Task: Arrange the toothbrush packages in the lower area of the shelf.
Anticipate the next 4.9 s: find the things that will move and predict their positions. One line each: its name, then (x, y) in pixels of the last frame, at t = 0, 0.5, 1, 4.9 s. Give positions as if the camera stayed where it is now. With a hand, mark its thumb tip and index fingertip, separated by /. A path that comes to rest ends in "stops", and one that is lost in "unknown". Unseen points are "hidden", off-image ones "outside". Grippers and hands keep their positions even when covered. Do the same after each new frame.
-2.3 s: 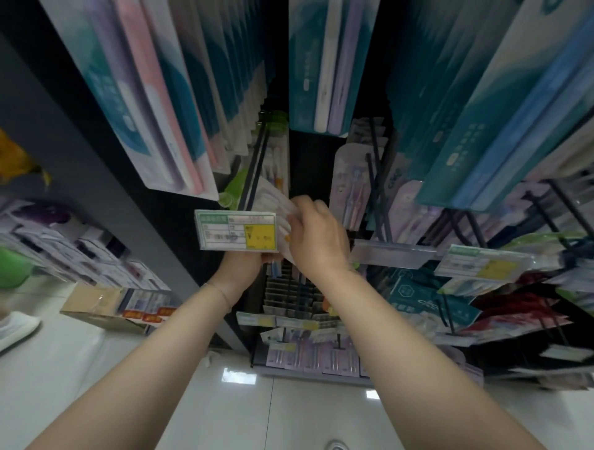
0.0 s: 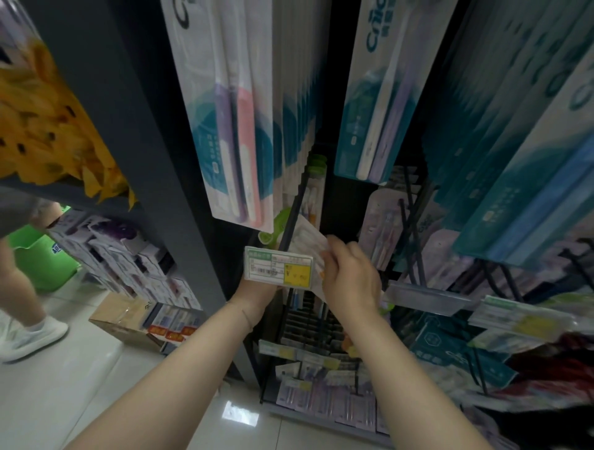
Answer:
green-topped toothbrush multipack: (306, 249) (311, 243) (305, 249) (302, 220)
lilac toothbrush pack: (441, 260) (441, 260) (441, 260) (430, 297)
right hand: (332, 251)/(328, 236) (332, 242)/(328, 235) (321, 251)/(318, 250) (431, 308)/(429, 303)

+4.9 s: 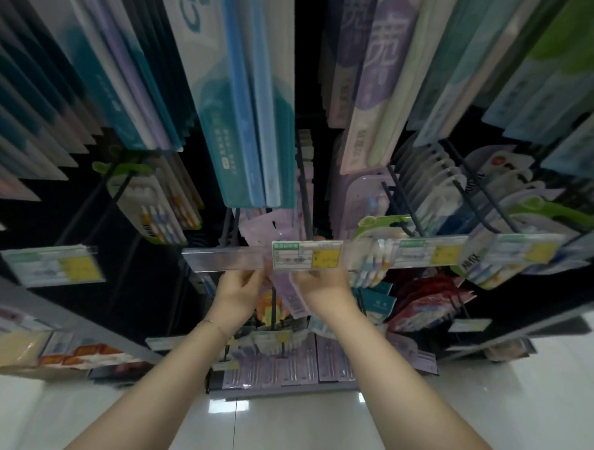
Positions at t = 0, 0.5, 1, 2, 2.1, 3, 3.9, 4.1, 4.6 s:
lilac toothbrush pack: (283, 255) (315, 313) (358, 292) (383, 268) (390, 268) (386, 266) (377, 255) stops
green-topped toothbrush multipack: (373, 252) (373, 252) (373, 252) (373, 252) (373, 252) (374, 243) (287, 297) (258, 306) (143, 303)
left hand: (267, 260)/(280, 258) (294, 293)/(301, 293) (341, 283)/(344, 288) (365, 265)/(365, 270) (364, 260)/(366, 271) (343, 237)/(352, 233) (263, 275)/(269, 272) (241, 280)/(241, 284) (132, 272)/(138, 276)
right hand: (292, 265)/(293, 260) (319, 288)/(321, 280) (365, 280)/(365, 272) (399, 256)/(401, 249) (404, 257)/(405, 251) (405, 265)/(399, 251) (317, 287)/(316, 270) (279, 290)/(276, 285) (173, 272)/(176, 274)

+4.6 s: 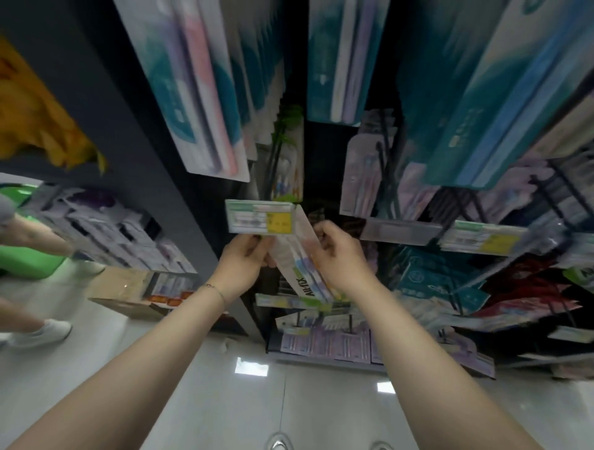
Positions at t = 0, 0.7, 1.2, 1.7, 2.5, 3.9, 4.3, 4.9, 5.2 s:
green-topped toothbrush multipack: (299, 260) (274, 227) (276, 228) (268, 243) (270, 249) (278, 201) stops
lilac toothbrush pack: (362, 174) (362, 174) (362, 174) (362, 174) (362, 174) (362, 174) (363, 181) (354, 210) (368, 243)
left hand: (270, 232)/(276, 236) (271, 218)/(274, 217) (267, 213)/(266, 211) (249, 236)/(257, 221) (239, 224)/(251, 219) (336, 208)/(335, 198) (346, 177)/(352, 174) (337, 208)/(341, 214) (354, 239)/(363, 242)
right hand: (308, 237)/(309, 239) (297, 215)/(297, 211) (298, 216)/(298, 211) (291, 245)/(288, 235) (286, 242)/(282, 229) unknown

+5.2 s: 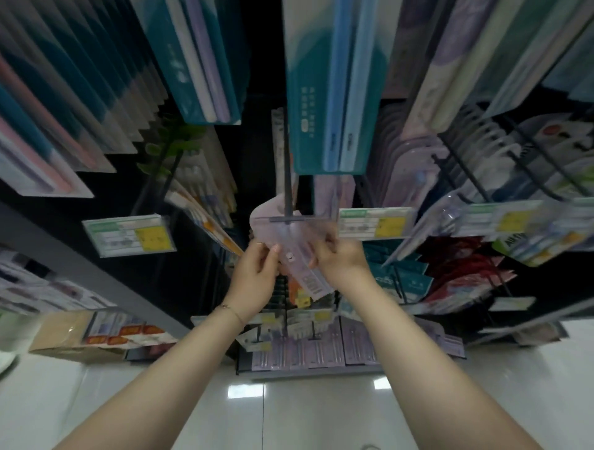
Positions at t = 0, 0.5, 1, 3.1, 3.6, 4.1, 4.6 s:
lilac toothbrush pack: (292, 246) (373, 280) (434, 250) (426, 226) (426, 226) hidden hidden
lilac toothbrush pack: hidden (345, 178) (345, 178) (322, 202) (365, 275) (429, 248) (434, 233)
left hand: (277, 244)/(285, 246) (356, 272)/(363, 267) (419, 246)/(433, 236) (317, 221)/(324, 218) (352, 279)/(354, 288) (415, 268)/(413, 274) (405, 271)/(398, 267)
right hand: (314, 236)/(310, 235) (390, 258)/(391, 268) (456, 233)/(455, 236) (346, 218)/(337, 215) (386, 266)/(380, 279) (461, 246)/(449, 262) (468, 249)/(468, 238)

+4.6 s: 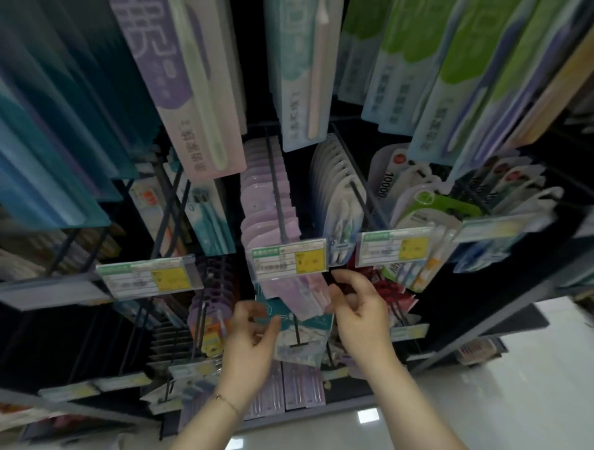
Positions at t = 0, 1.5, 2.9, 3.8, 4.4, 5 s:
green-topped toothbrush multipack: (420, 243) (413, 243) (330, 320) (83, 389) (35, 358) outside
left hand: (277, 312)/(267, 309) (409, 233)/(397, 220) (314, 321)/(308, 311) (30, 407)/(30, 395) outside outside
right hand: (332, 284)/(330, 273) (452, 243)/(438, 234) (355, 323)/(343, 306) (98, 368)/(88, 371) (49, 330)/(37, 335) (1, 303)/outside

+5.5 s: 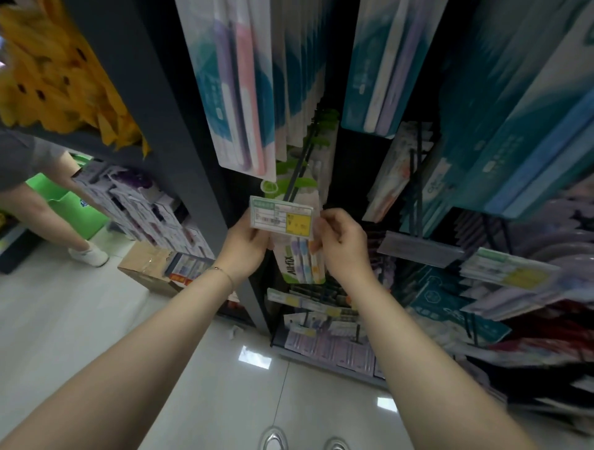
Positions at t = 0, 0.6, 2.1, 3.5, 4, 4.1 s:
green-topped toothbrush multipack: (297, 237) (287, 224) stops
left hand: (267, 220)/(277, 218) (304, 257)/(302, 265) outside/(578, 329) outside (578, 339)/(577, 325) (562, 334)/(559, 324)
right hand: (320, 217)/(313, 222) (345, 240)/(342, 237) outside outside outside outside/(572, 308)

